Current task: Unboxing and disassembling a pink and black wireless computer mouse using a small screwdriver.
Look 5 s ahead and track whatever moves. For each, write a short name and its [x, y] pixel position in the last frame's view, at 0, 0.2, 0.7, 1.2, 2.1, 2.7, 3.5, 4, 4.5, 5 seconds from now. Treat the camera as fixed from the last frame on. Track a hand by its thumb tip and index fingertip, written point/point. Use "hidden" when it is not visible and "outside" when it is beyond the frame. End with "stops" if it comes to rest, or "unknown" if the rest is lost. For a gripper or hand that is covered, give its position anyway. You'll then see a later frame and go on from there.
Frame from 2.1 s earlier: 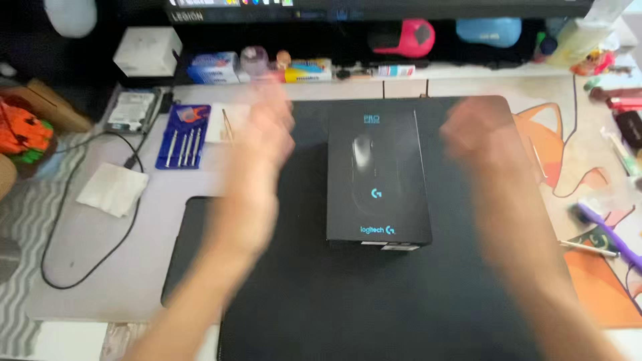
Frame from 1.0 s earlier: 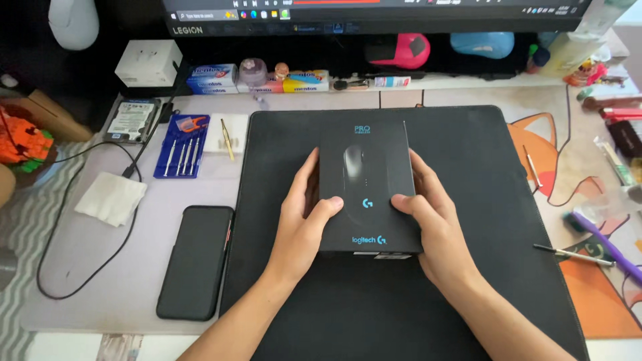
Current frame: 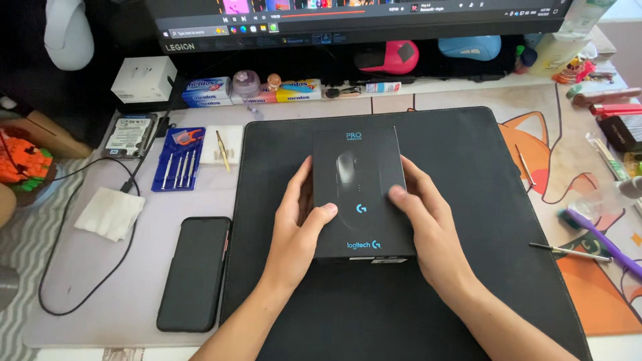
black Logitech box lid: [361, 195] [361, 195] [359, 195] [358, 198] [324, 191] [324, 191] [320, 176] [299, 180] [341, 168] [272, 190]
black box base with mouse tray: hidden hidden hidden hidden hidden hidden hidden [309, 184] [316, 184] [323, 184]
left hand: [336, 205]/[312, 157] [336, 204]/[311, 156] [345, 207]/[314, 155] [343, 210]/[311, 160] [317, 165]/[312, 124] [250, 148]/[268, 203] [273, 164]/[344, 167] [207, 196]/[263, 172] [334, 241]/[272, 131] [275, 249]/[290, 214]
right hand: [392, 190]/[394, 157] [413, 179]/[395, 166] [413, 181]/[398, 164] [398, 193]/[396, 159] [416, 170]/[406, 120] [507, 119]/[462, 202] [375, 226]/[363, 168] [411, 162]/[388, 168] [442, 205]/[372, 143] [398, 247]/[370, 192]

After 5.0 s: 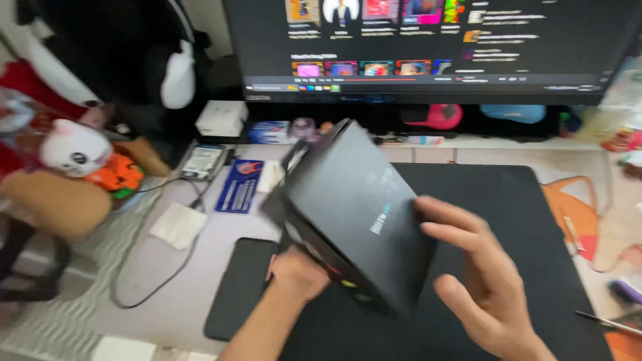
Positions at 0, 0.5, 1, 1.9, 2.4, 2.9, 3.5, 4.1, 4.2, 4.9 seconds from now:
black Logitech box lid: [326, 221] [329, 237] [366, 259] [392, 230] [447, 208] [447, 203] [453, 201] [433, 213] [428, 214] [315, 218]
black box base with mouse tray: [371, 221] [381, 234] [420, 268] hidden hidden hidden hidden hidden hidden [438, 227]
left hand: [324, 273]/[339, 244] [322, 217]/[364, 224] [362, 234]/[400, 249] [403, 247]/[349, 191] [507, 232]/[417, 170] [504, 222]/[409, 145] [506, 205]/[421, 134] [470, 202]/[397, 157] [464, 196]/[394, 157] [265, 205]/[284, 219]
right hand: [443, 281]/[419, 232] [400, 268]/[403, 234] [416, 256]/[451, 183] [452, 226]/[405, 213] [487, 215]/[431, 224] [492, 210]/[454, 233] [494, 210]/[446, 222] [484, 209]/[421, 217] [483, 210]/[422, 214] [487, 199]/[443, 201]

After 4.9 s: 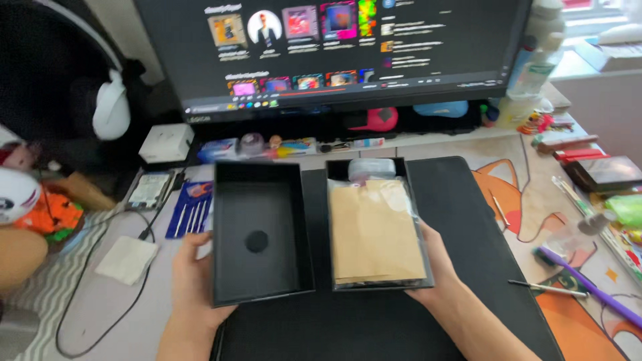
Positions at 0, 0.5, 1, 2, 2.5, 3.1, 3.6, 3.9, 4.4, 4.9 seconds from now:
black Logitech box lid: [261, 233] [278, 252] stops
black box base with mouse tray: [377, 225] [377, 227] [362, 236] [394, 216] [410, 206] [407, 207] [398, 216] [390, 228] [389, 235] [393, 239]
pink and black wireless mouse: hidden hidden hidden [387, 208] [406, 207] [403, 208] [393, 219] [385, 232] [382, 238] [386, 241]
brown paper packet in plastic sleeve: [375, 231] [369, 233] [358, 242] [173, 223] [273, 249] [287, 256] [283, 262] stops
small translucent plastic case: [372, 168] [360, 170] [358, 176] [384, 163] [399, 159] [399, 157] [390, 161] [374, 173] [324, 161] [307, 180]
left hand: [209, 227]/[230, 238] [229, 226]/[229, 210] [356, 230]/[326, 189] [186, 200]/[221, 194] [261, 224]/[257, 216] [300, 273]/[291, 237] [318, 210]/[313, 210] [379, 187]/[374, 152] [316, 175]/[324, 160] [315, 218]/[307, 180]
right hand: [415, 192]/[379, 200] [415, 199]/[370, 204] [396, 212]/[367, 196] [412, 253]/[418, 196] [447, 188]/[423, 174] [446, 186]/[415, 182] [434, 185]/[398, 205] [419, 196]/[380, 204] [410, 197]/[387, 222] [407, 204]/[403, 220]

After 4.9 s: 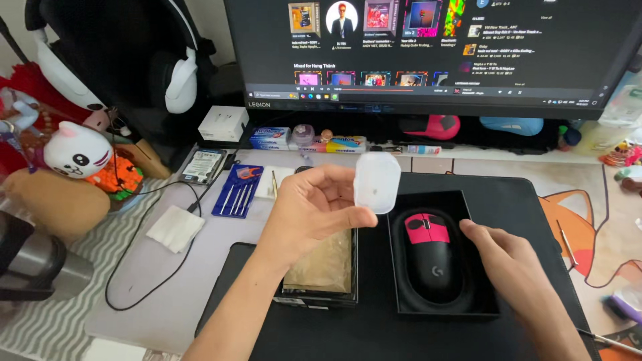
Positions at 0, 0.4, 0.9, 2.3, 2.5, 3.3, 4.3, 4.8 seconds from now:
black Logitech box lid: [319, 256] [319, 256] [319, 256] [83, 285] [93, 301] [94, 293] [129, 276] [134, 271]
brown paper packet in plastic sleeve: [321, 261] [321, 261] [321, 261] [88, 284] [98, 301] [104, 290] [150, 282] [148, 272]
small translucent plastic case: [376, 182] [418, 215] [501, 210] [494, 213] stops
folded white tissue: [175, 229] [175, 229] [175, 229] [175, 229] [175, 229] [175, 225] [130, 243] [133, 269]
left hand: [375, 222]/[367, 181] [419, 245]/[412, 209] [385, 241]/[381, 229] outside outside outside [80, 337]/[69, 325] [110, 343]/[116, 326]
right hand: [466, 221]/[456, 237] [482, 239]/[479, 196] [503, 226]/[509, 210] unknown

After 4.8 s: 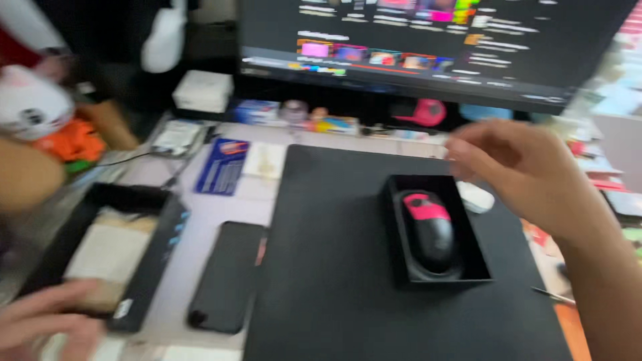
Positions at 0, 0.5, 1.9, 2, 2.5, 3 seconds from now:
black Logitech box lid: [108, 256] [139, 255] stops
black box base with mouse tray: [434, 231] [434, 231] [410, 229] [411, 226] [409, 196] [409, 197]
pink and black wireless mouse: [429, 231] [429, 231] [409, 218] [409, 217] [478, 179] [499, 188]
brown paper packet in plastic sleeve: [110, 259] [107, 239] stops
folded white tissue: [105, 254] [125, 247] [125, 247] [125, 247] hidden hidden
left hand: [85, 340]/[93, 319] [419, 303]/[393, 201] [413, 279]/[391, 229] [413, 273]/[391, 232] [407, 228]/[394, 194] [413, 229]/[407, 220]
right hand: [450, 155]/[444, 158] [484, 257]/[475, 226] [399, 231]/[417, 196] [399, 225]/[418, 194] [504, 167]/[458, 149] [528, 178]/[485, 157]

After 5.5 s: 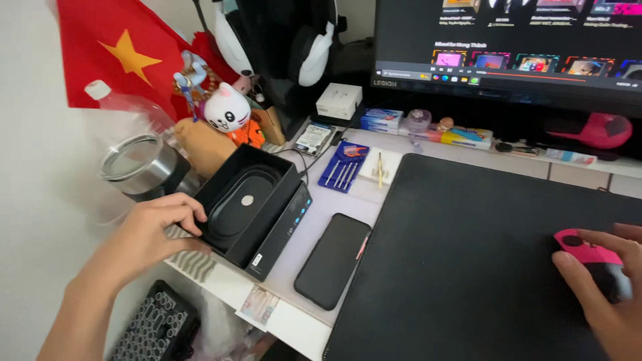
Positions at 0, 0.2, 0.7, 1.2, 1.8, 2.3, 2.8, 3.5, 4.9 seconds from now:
black box base with mouse tray: [246, 204] [248, 205] [251, 207] [209, 157] [240, 200] [246, 213] [246, 223] [259, 204] [259, 204]
small translucent plastic case: outside outside outside outside outside outside outside outside [545, 230]
folded white tissue: hidden hidden hidden [245, 220] [348, 183] [345, 226] [341, 238] stops
left hand: [209, 251]/[183, 241] [209, 252]/[186, 239] [211, 247]/[190, 239] [159, 224]/[128, 220] [196, 254]/[179, 240] [210, 266]/[194, 253] [219, 281]/[226, 250] [280, 275]/[280, 220] [588, 227]/[583, 185]
right hand: [565, 258]/[588, 233] [581, 252]/[598, 231] [580, 248]/[592, 231] [258, 218]/[256, 208] [342, 173]/[342, 169] [354, 221]/[348, 202] [341, 281]/[346, 206] [359, 312]/[363, 206] [597, 232]/[596, 203]

